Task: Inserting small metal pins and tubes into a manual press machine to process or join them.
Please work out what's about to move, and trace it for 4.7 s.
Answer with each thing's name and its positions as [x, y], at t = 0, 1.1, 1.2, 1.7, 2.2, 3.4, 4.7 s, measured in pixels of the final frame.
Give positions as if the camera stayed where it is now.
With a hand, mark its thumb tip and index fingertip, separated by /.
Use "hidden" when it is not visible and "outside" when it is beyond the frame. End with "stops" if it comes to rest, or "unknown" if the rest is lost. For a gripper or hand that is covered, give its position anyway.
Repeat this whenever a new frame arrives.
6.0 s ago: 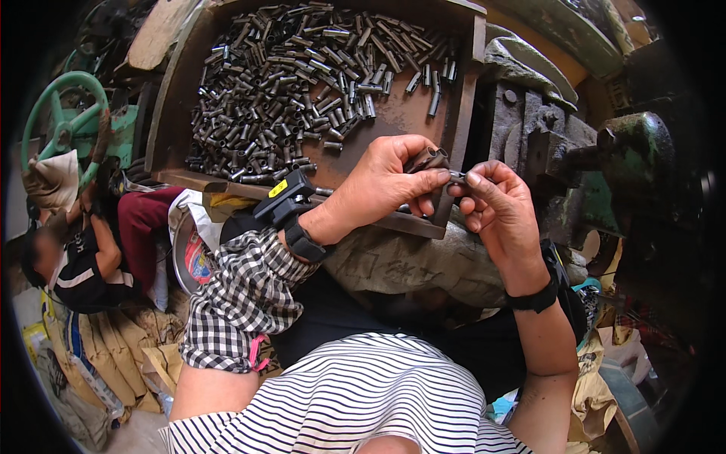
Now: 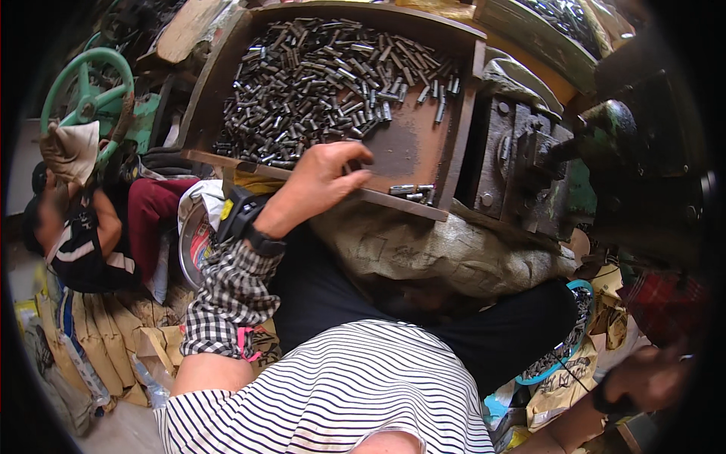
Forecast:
bunch of dark metal sleeves: hidden hidden hidden hidden hidden [394, 145] [382, 133]
left hand: [366, 173]/[366, 160] [255, 146]/[251, 141] [259, 149]/[257, 143] [305, 142]/[303, 137] [315, 140]/[310, 132] [396, 133]/[405, 132] [398, 135]/[404, 131]

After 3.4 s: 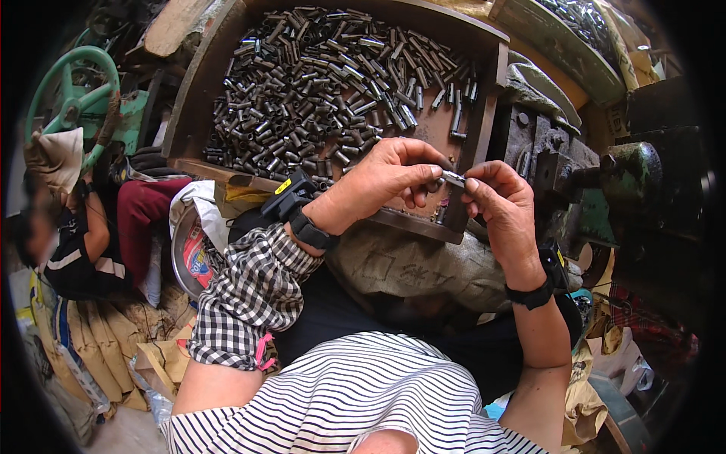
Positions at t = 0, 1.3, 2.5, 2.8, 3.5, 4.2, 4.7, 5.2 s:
small steel tube: hidden hidden hidden [424, 116] [509, 232] [492, 309] [539, 348] [602, 247]
bunch of dark metal sleeves: [433, 184] [419, 166] [356, 131] [374, 165] [470, 201] [473, 289] [536, 336] [592, 231]
left hand: [438, 171]/[445, 166] [440, 173]/[445, 166] [358, 135]/[365, 123] [373, 171]/[377, 158] [473, 210]/[474, 195] [486, 301]/[489, 294] [542, 348]/[538, 339] [600, 248]/[594, 239]
right hand: [472, 181]/[471, 176] [475, 180]/[475, 172] [441, 112]/[440, 106] [429, 123]/[434, 110] [510, 238]/[506, 229] [508, 311]/[504, 303] [547, 345]/[549, 335] unknown

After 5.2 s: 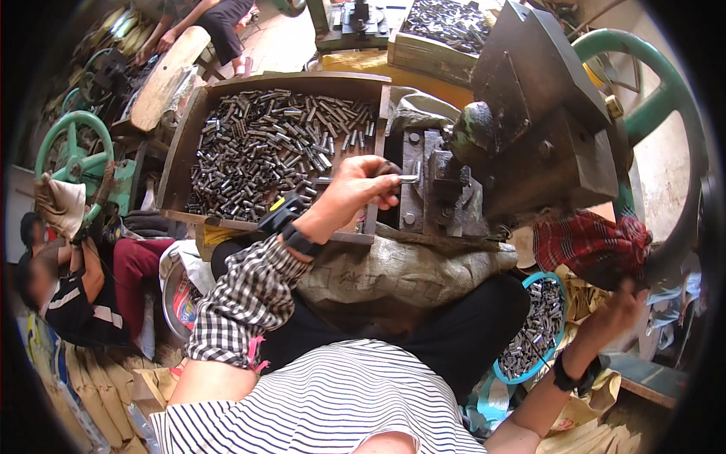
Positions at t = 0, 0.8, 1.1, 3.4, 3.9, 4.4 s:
small steel tube: [407, 178] [417, 159] [416, 159] hidden hidden hidden
bunch of dark metal sleeves: [388, 170] [404, 153] [406, 153] hidden hidden hidden
left hand: [398, 178]/[401, 176] [409, 157]/[411, 157] [416, 158]/[416, 155] [322, 189]/[322, 181] [252, 209]/[251, 204] [258, 207]/[256, 199]

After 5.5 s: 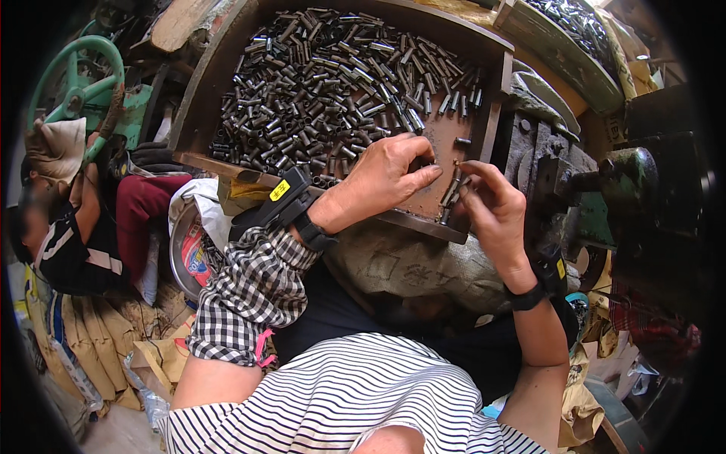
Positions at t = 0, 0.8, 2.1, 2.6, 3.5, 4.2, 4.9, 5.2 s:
small steel tube: hidden hidden hidden [447, 181] [459, 171] [451, 174] [467, 171] [462, 161]
left hand: [434, 171]/[424, 158] [448, 165]/[455, 166] [380, 168]/[383, 156] [387, 166]/[389, 161] [437, 156]/[444, 157] [441, 160]/[443, 161] [438, 153]/[443, 154] [435, 150]/[440, 151]
right hand: [464, 191]/[463, 175] [481, 181]/[483, 175] [417, 192]/[420, 182] [442, 190]/[450, 183] [475, 172]/[470, 167] [460, 181]/[463, 175] [474, 165]/[467, 153] [477, 165]/[470, 166]

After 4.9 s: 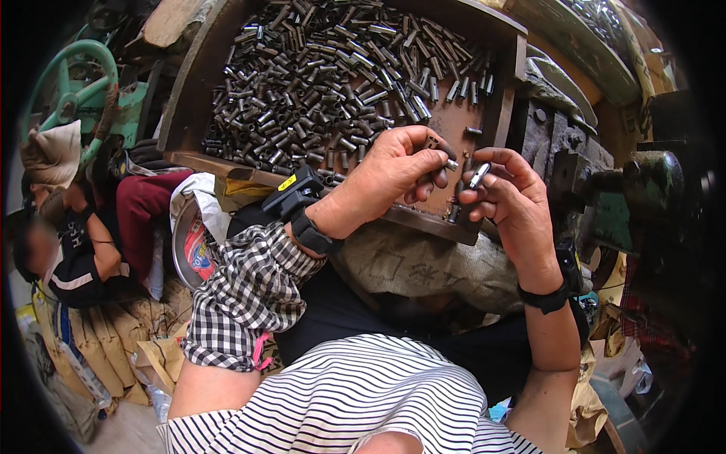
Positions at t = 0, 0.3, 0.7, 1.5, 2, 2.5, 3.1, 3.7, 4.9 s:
small steel tube: [479, 176] [473, 164] [466, 168] hidden hidden hidden hidden hidden hidden
bunch of dark metal sleeves: [438, 150] [435, 147] [436, 148] [356, 131] [307, 124] [353, 132] [411, 145] [386, 121] [415, 147]
small steel tube: hidden hidden hidden hidden hidden [413, 178] [435, 166] [435, 182] [450, 167]
left hand: [445, 155]/[451, 154] [442, 150]/[448, 151] [447, 153]/[452, 153] [419, 187]/[444, 157] [318, 131]/[322, 120] [358, 153]/[360, 149] [419, 156]/[425, 157] [414, 128]/[415, 130] [439, 159]/[443, 156]
right hand: [488, 170]/[480, 154] [492, 168]/[482, 170] [489, 167]/[477, 177] [448, 169]/[439, 184] [392, 108]/[403, 104] [417, 186]/[423, 180] [442, 174]/[440, 169] [442, 184]/[441, 184] [466, 162]/[468, 160]

